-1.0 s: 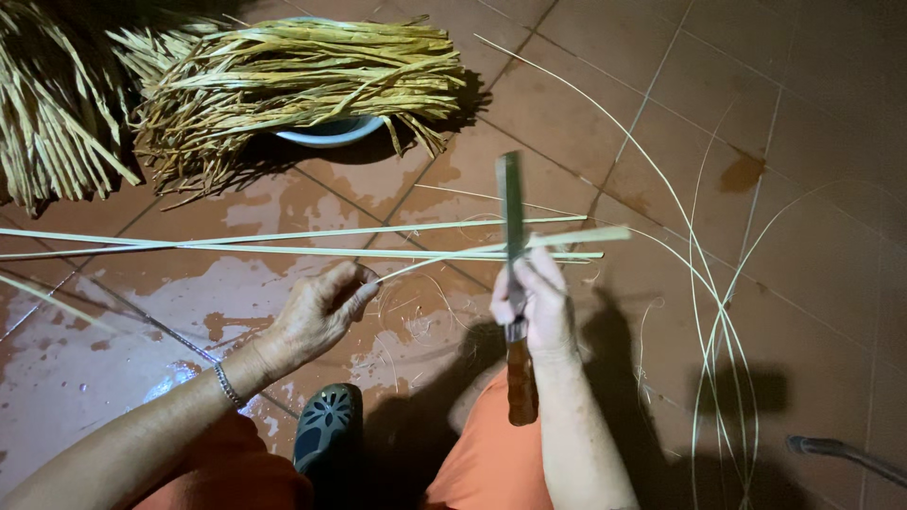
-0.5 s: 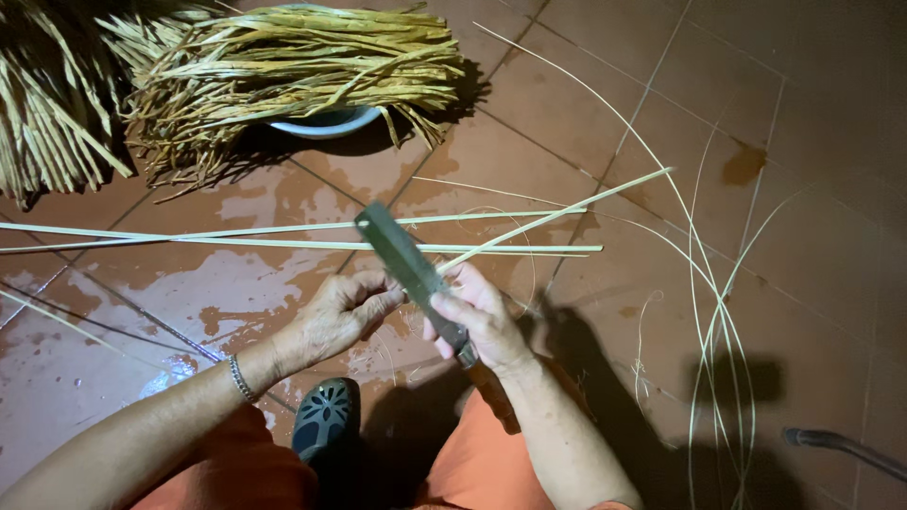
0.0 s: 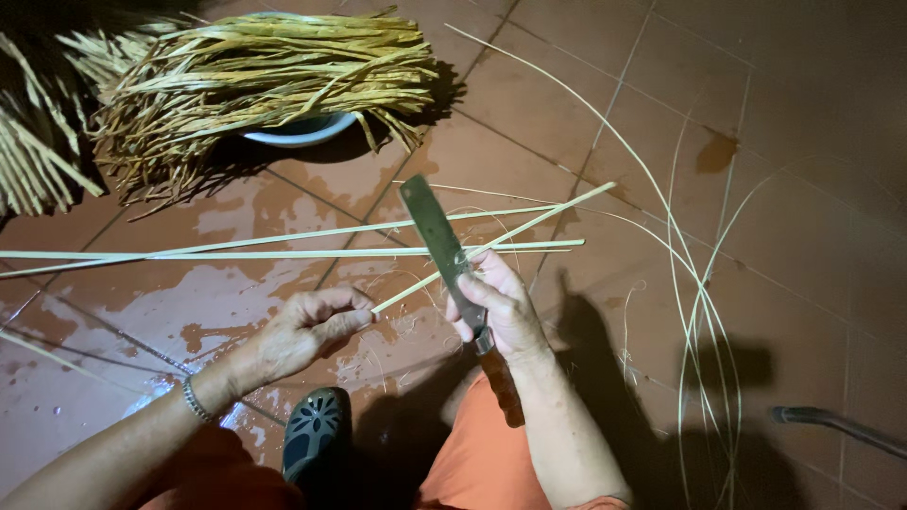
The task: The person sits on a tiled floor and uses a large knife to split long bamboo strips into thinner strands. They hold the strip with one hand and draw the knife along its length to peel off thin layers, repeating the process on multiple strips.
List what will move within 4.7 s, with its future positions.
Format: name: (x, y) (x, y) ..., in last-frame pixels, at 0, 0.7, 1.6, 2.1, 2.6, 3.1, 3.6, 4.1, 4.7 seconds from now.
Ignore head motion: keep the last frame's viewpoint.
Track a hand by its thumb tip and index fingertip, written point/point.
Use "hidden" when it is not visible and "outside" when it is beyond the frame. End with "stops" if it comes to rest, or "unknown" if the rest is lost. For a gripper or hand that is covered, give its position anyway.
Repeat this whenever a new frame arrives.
large knife with wooden handle: (463, 297) (496, 285) (462, 301) (515, 282) (547, 300) (543, 303) (564, 371) (589, 309) (586, 236)
long thin bamboo strip: (390, 302) (365, 308) (403, 301) (376, 309) (389, 279) (415, 278) (424, 276) (441, 257) (456, 253)
left hand: (366, 317)/(374, 325) (341, 315)/(346, 332) (384, 314)/(391, 318) (352, 320)/(362, 329) (382, 300)/(377, 300) (396, 290)/(398, 297) (395, 289)/(410, 288) (411, 264)/(418, 270) (442, 245)/(446, 246)
right hand: (464, 278)/(461, 268) (502, 262)/(498, 255) (467, 285)/(457, 278) (523, 259)/(507, 244) (581, 266)/(531, 226) (599, 252)/(525, 225) (542, 335)/(545, 330) (575, 306)/(590, 289) (549, 233)/(541, 247)

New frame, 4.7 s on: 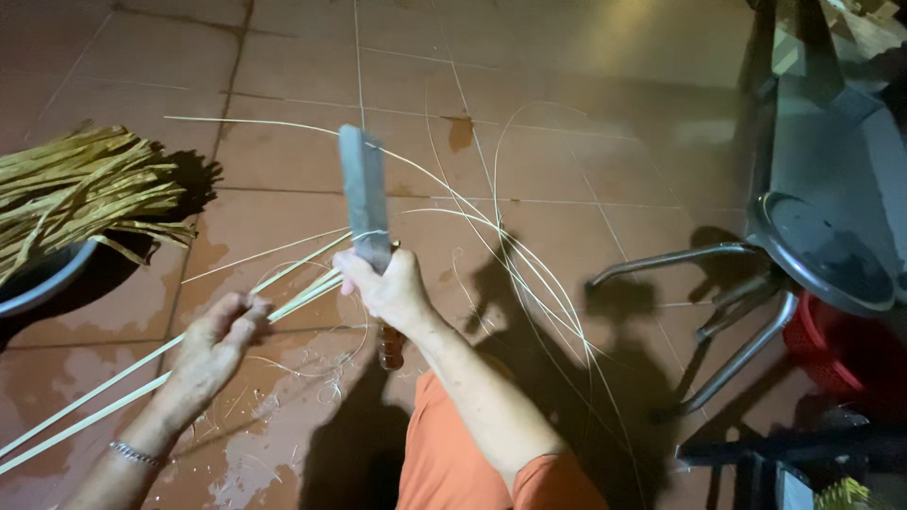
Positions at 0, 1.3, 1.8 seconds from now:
large knife with wooden handle: (373, 248) (334, 333) (351, 344)
long thin bamboo strip: (279, 313) (85, 446) (58, 460)
left hand: (259, 312)/(267, 311) (293, 335)/(302, 334) (293, 346)/(302, 347)
right hand: (339, 259)/(341, 273) (352, 324)/(306, 316) (374, 327)/(315, 334)

